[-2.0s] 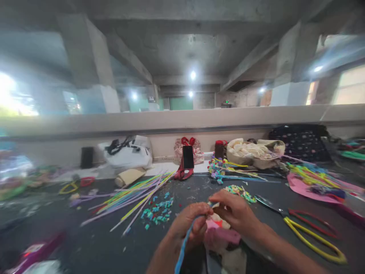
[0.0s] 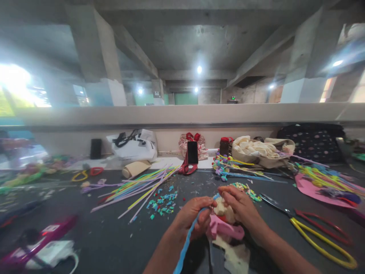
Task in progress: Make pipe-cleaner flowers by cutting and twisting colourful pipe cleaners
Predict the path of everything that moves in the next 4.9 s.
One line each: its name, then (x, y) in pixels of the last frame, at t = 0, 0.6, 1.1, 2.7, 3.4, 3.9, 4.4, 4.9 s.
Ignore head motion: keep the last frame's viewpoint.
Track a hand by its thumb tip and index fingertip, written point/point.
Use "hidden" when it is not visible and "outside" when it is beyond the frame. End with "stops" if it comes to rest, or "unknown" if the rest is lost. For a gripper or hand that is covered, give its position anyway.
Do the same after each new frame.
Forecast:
blue pipe-cleaner flower: (189, 237) (201, 218) (186, 181) (211, 190) (220, 194) (215, 185) (207, 184) (210, 184)
left hand: (214, 202)/(219, 207) (217, 199)/(216, 193) (193, 180)/(195, 180) (215, 187)/(212, 200) (222, 190)/(223, 199) (215, 184)/(214, 187) (207, 183)/(205, 182) (211, 182)/(205, 181)
right hand: (222, 194)/(218, 195) (228, 183)/(225, 185) (219, 203)/(219, 208) (218, 191)/(215, 192) unknown

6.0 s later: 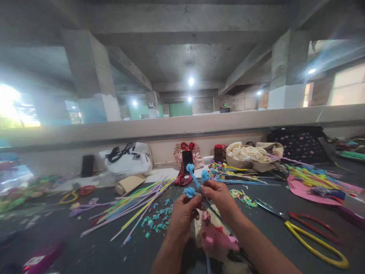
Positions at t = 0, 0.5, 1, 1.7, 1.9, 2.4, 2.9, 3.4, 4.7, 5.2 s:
blue pipe-cleaner flower: (202, 195) (194, 193) (194, 192) (191, 194) (182, 192) (176, 189) (195, 190) (201, 190) (222, 156) (227, 165)
left hand: (203, 196)/(201, 197) (197, 193)/(193, 196) (195, 193)/(192, 193) unknown
right hand: (200, 188)/(201, 193) (198, 196)/(199, 203) (200, 197)/(203, 206) (196, 197)/(198, 211) (200, 202)/(201, 212) (205, 200)/(204, 203) (201, 199)/(200, 204) (209, 196)/(209, 206) (226, 159)/(226, 158) (229, 167)/(229, 166)

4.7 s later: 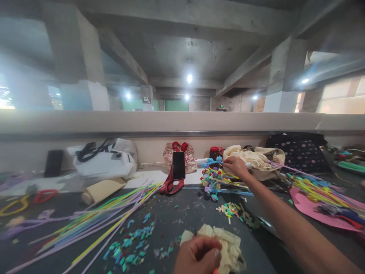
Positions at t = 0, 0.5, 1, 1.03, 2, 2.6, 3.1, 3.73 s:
blue pipe-cleaner flower: (220, 161) (224, 172) (220, 174) stops
right hand: (223, 164)/(224, 163) (226, 174)/(226, 172) (226, 181)/(226, 179) (226, 184)/(225, 182) (228, 229)/(224, 223) (224, 239)/(218, 235) (252, 216)/(252, 215) (246, 216)/(242, 213)

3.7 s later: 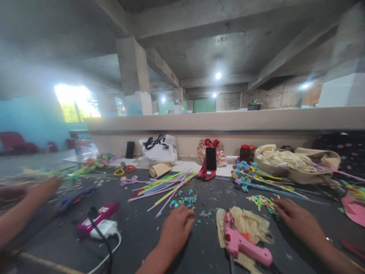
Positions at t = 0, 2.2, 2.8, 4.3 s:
left hand: (192, 222)/(195, 219) (174, 186)/(170, 185) (169, 181)/(168, 183) (173, 186)/(169, 189)
right hand: (276, 207)/(273, 205) (268, 222)/(264, 221) (268, 218)/(265, 225) (268, 218)/(264, 223)

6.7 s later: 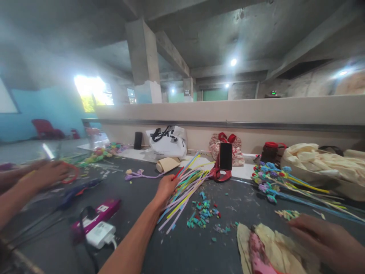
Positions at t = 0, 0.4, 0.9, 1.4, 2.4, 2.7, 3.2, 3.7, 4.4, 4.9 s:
bunch of yellow pipe cleaners: hidden hidden (198, 173) (204, 167) (215, 202) (214, 207) (213, 210) (210, 207) (201, 188) (211, 172)
left hand: (181, 181)/(179, 181) (182, 176)/(180, 183) (187, 178)/(187, 184) (182, 178)/(181, 184) (182, 178)/(181, 185) (180, 184)/(178, 183) (183, 183)/(183, 184) (186, 186)/(184, 179) (187, 186)/(186, 178) (185, 188)/(184, 181)
right hand: (294, 233)/(287, 232) (213, 170)/(212, 175) (208, 156)/(207, 156) (220, 146)/(219, 146) (214, 165)/(211, 167) (209, 173)/(208, 177) (210, 178)/(208, 182) (207, 177)/(206, 181) (213, 159)/(210, 160) (229, 146)/(226, 146)

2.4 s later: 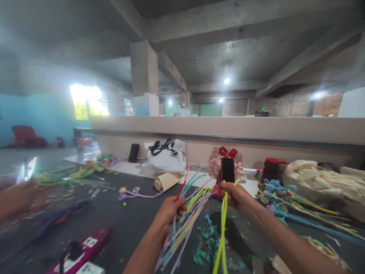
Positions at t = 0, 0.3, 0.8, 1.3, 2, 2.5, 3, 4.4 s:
bundle of multicoloured pipe cleaners: (184, 213) (184, 217) (184, 213) (186, 213) (190, 210) (187, 213) (187, 213) (183, 212)
bunch of yellow pipe cleaners: (223, 227) (222, 234) (221, 237) (218, 234) (207, 210) (217, 191) (245, 221) (215, 231)
left hand: (186, 198)/(185, 207) (183, 205)/(181, 204) (187, 204)/(186, 205) (191, 209)/(188, 200) (193, 209)/(190, 199) (190, 211)/(188, 202) (189, 205)/(188, 200) (190, 205)/(188, 196)
right hand: (220, 183)/(216, 185) (215, 191)/(213, 196) (215, 198)/(213, 203) (213, 196)/(211, 201) (218, 176)/(215, 177) (235, 162)/(232, 162) (246, 176)/(247, 181) (220, 190)/(217, 192)

